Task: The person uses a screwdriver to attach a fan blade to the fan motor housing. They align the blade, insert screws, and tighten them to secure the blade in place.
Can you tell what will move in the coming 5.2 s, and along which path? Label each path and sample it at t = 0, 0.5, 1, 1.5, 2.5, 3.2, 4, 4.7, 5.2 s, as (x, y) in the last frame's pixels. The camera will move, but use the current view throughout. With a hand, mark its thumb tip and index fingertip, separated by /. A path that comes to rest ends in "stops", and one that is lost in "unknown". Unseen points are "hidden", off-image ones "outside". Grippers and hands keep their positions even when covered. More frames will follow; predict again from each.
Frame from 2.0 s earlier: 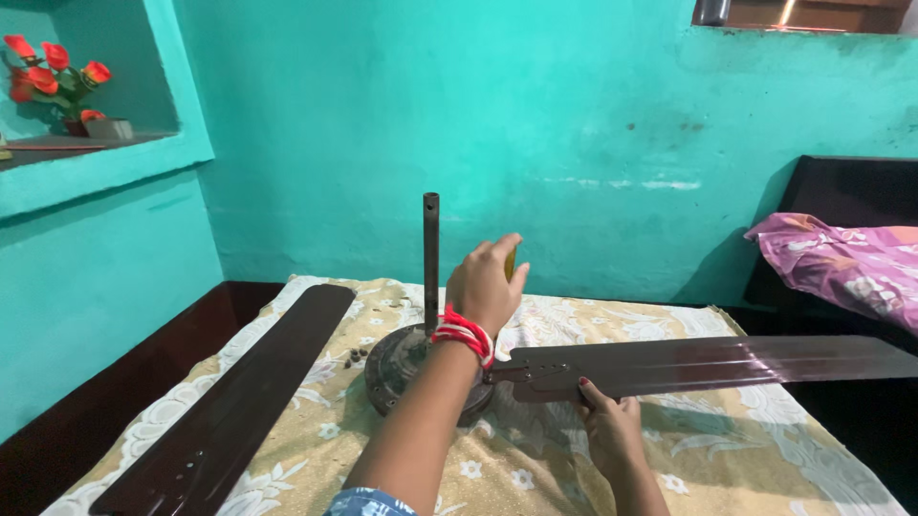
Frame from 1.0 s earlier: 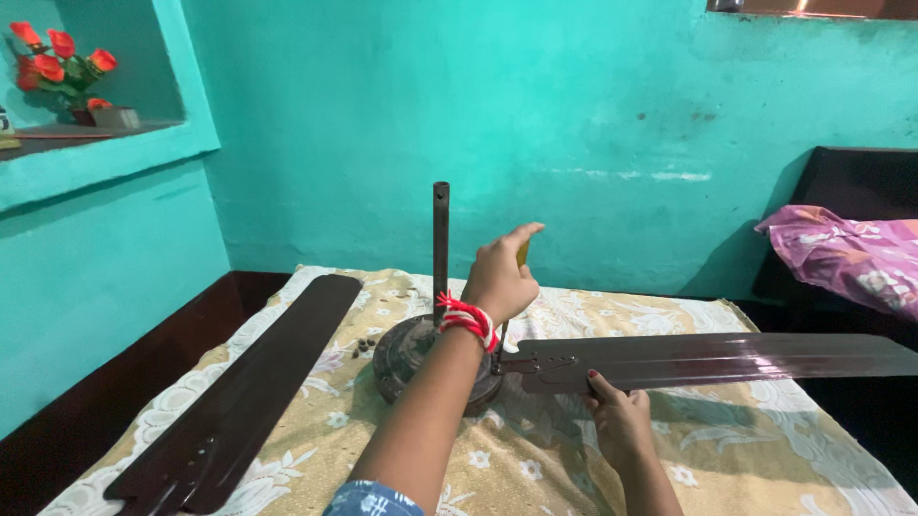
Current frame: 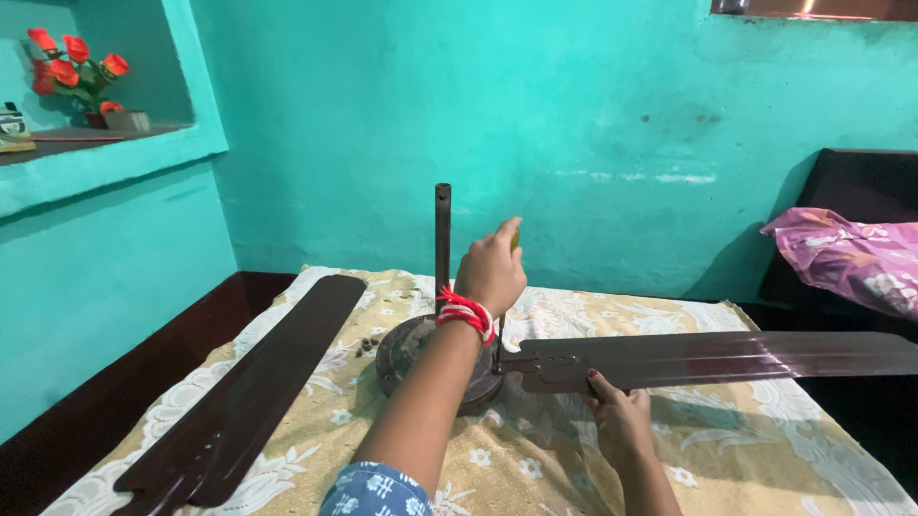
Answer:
yellow-handled screwdriver: (514, 247) (500, 291) (505, 296) (508, 254) (516, 266) (506, 264) (498, 274) (490, 284) (466, 341)
dark brown fan blade: (710, 358) (712, 361) (709, 366) (710, 366) (705, 369) (706, 370) (673, 394) (681, 412) (681, 412)
left hand: (521, 248)/(519, 213) (507, 247)/(501, 225) (529, 253)/(517, 233) (524, 243)/(516, 221) (536, 265)/(529, 236) (520, 264)/(515, 236) (523, 264)/(521, 241) (505, 283)/(488, 268) (465, 354)/(451, 345)
right hand: (597, 375)/(603, 373) (598, 374)/(599, 371) (595, 376)/(595, 375) (595, 377)/(598, 376) (593, 374)/(593, 376) (596, 380)/(602, 380) (594, 387)/(594, 387) (512, 384)/(508, 364) (504, 368)/(503, 364)

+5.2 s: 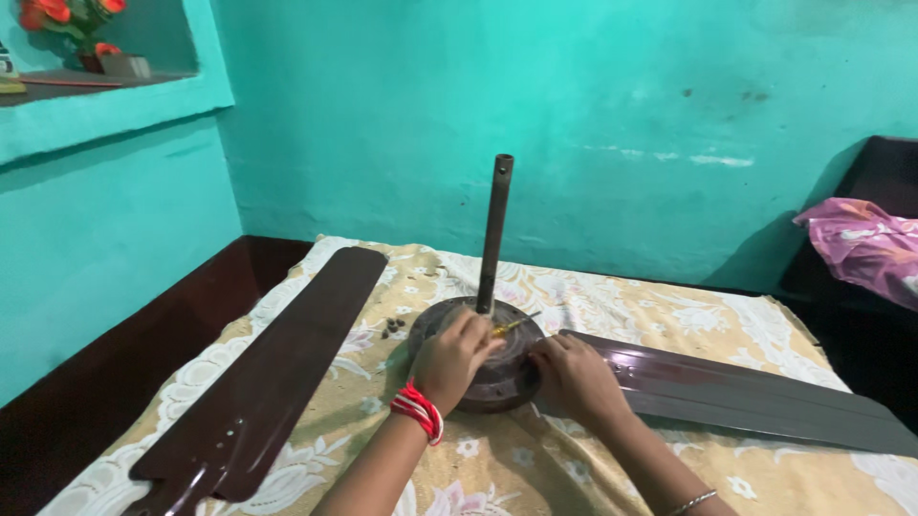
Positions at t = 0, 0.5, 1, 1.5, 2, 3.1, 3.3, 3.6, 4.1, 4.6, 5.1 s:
yellow-handled screwdriver: (502, 330) (469, 312) (339, 290) (344, 309) (340, 310) (355, 317) (354, 301) (443, 198) (643, 299) (601, 314) (590, 326)
dark brown fan blade: (717, 393) (717, 393) (717, 393) (717, 393) (717, 393) (717, 393) (717, 393) (717, 393) (713, 400) (705, 404) (685, 395)
left hand: (501, 344)/(485, 333) (440, 338)/(439, 310) (344, 323)/(331, 307) (346, 340)/(341, 334) (341, 343)/(335, 338) (340, 341)/(336, 342) (344, 324)/(337, 322) (429, 233)/(418, 222) (587, 319)/(584, 296) (560, 333)/(554, 325) (555, 343)/(563, 333)
right hand: (539, 358)/(538, 354) (507, 346)/(510, 334) (419, 337)/(410, 323) (399, 343)/(391, 338) (389, 335)/(387, 334) (441, 333)/(408, 300) (539, 332)/(519, 292) (648, 363)/(640, 310) (634, 423)/(649, 355) (662, 411)/(653, 365) (679, 417)/(662, 370)

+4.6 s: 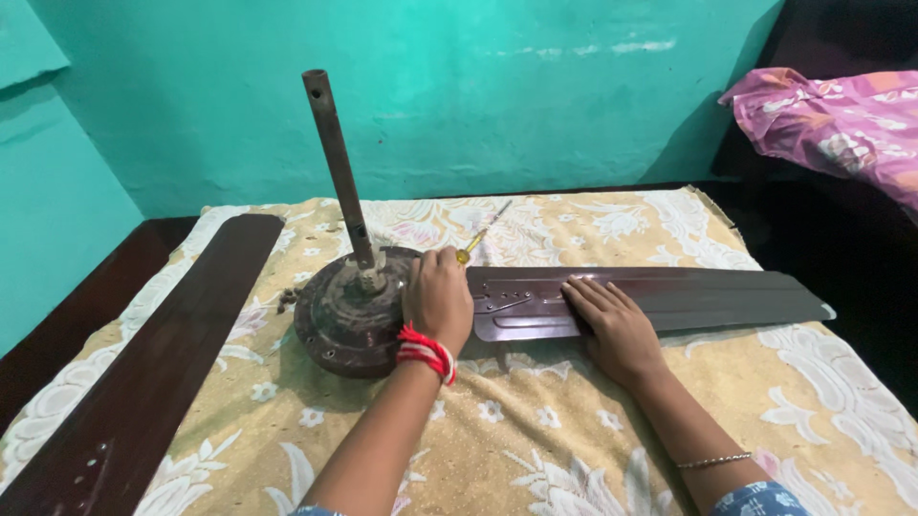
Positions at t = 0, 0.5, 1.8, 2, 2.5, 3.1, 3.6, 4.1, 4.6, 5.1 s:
yellow-handled screwdriver: (476, 241) (480, 254) (484, 333) stops
dark brown fan blade: (638, 301) (620, 296) (567, 302) (554, 297) (543, 190) (388, 56) (206, 143) (222, 293) (227, 336) (220, 353)
left hand: (461, 266)/(454, 259) (465, 276)/(472, 264) (526, 282)/(504, 290) (513, 282)/(492, 290) (497, 183)/(473, 210) (256, 18)/(254, 88) (29, 136)/(48, 212) (111, 292)/(103, 332) (136, 332)/(125, 357) (129, 349)/(123, 368)
right hand: (579, 324)/(565, 280) (593, 328)/(570, 284) (564, 328)/(584, 269) (614, 302)/(621, 274) (569, 192)/(572, 178) (387, 23)/(396, 2) (158, 127)/(194, 99) (200, 286)/(219, 278) (219, 333)/(227, 333) (204, 338)/(225, 331)

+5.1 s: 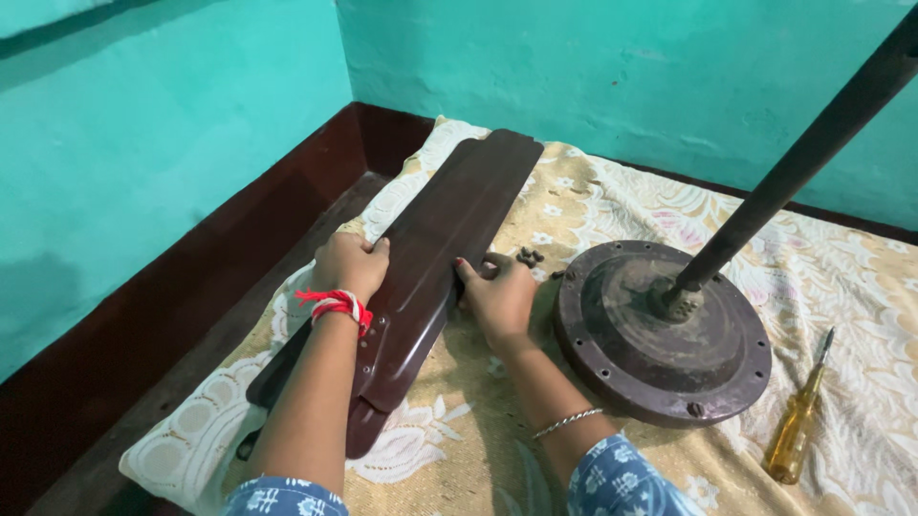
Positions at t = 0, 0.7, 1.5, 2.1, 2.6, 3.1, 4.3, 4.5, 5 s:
yellow-handled screwdriver: (800, 409) (800, 409) (800, 409) (800, 409) (800, 409) (802, 410) (780, 370) (786, 365) outside
dark brown fan blade: (435, 265) (428, 267) (434, 251) (388, 269) stops
fan motor housing with downrod: (667, 322) (667, 322) (667, 322) (667, 322) (669, 311) (674, 315) (634, 313) (646, 320) (769, 352)
left hand: (385, 242)/(375, 258) (370, 236)/(359, 251) (433, 252)/(375, 229) (589, 208)/(530, 171) (662, 191)/(690, 241) (665, 207)/(704, 259) (580, 250)/(546, 285) (602, 251)/(561, 286) (699, 284)/(661, 316)
right hand: (459, 261)/(473, 258) (461, 260)/(469, 281) (460, 290)/(488, 254) (686, 340)/(693, 309) (841, 387)/(836, 363) (776, 370)/(787, 356) (738, 323)/(718, 344) (746, 331)/(738, 365) (876, 329)/(882, 391)

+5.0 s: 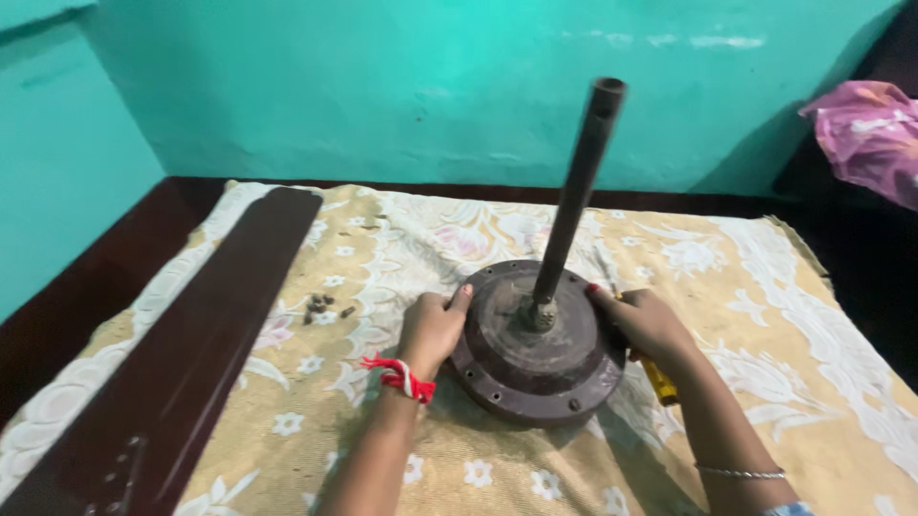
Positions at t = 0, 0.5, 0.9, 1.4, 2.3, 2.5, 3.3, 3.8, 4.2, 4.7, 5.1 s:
yellow-handled screwdriver: (641, 351) (645, 316) (660, 319) (604, 310) (639, 306) (620, 300) (638, 369) (637, 369) (641, 344) (642, 339) (663, 316)
fan motor housing with downrod: (538, 327) (549, 331) (545, 334) (574, 425) stops
left hand: (469, 287)/(454, 321) (489, 282)/(490, 267) (484, 286)/(484, 273) (573, 350)/(559, 293) (635, 277)/(658, 178) (610, 275)/(628, 179) (643, 305)/(658, 190) (644, 326)/(652, 216) (642, 308)/(646, 198) (642, 318)/(656, 208) (650, 308)/(670, 193)
right hand: (592, 288)/(613, 334) (615, 271)/(611, 287) (672, 248)/(634, 286) (637, 260)/(615, 276) (587, 422)/(595, 380) (586, 435)/(589, 397) (591, 417)/(590, 386) (585, 420)/(578, 396) stops

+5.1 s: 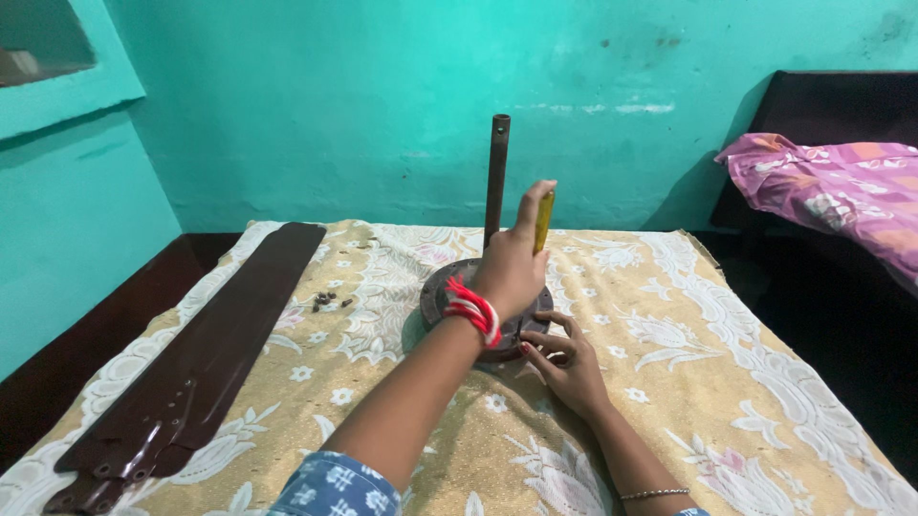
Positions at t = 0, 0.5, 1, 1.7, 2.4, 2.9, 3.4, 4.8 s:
yellow-handled screwdriver: (539, 241) (527, 240) (526, 243) (529, 246) (519, 254) (535, 221) (515, 248) (511, 268)
left hand: (546, 254)/(544, 183) (535, 244)/(531, 175) (537, 246)/(533, 176) (542, 248)/(537, 177) (529, 233)/(532, 179) (541, 232)/(545, 190) (525, 236)/(531, 190) (509, 264)/(509, 229)
right hand: (526, 349)/(522, 335) (527, 350)/(522, 334) (527, 350)/(522, 333) (527, 350)/(523, 334) (527, 347)/(526, 331) (528, 348)/(525, 331) (525, 344)/(522, 327) (539, 332)/(535, 311)

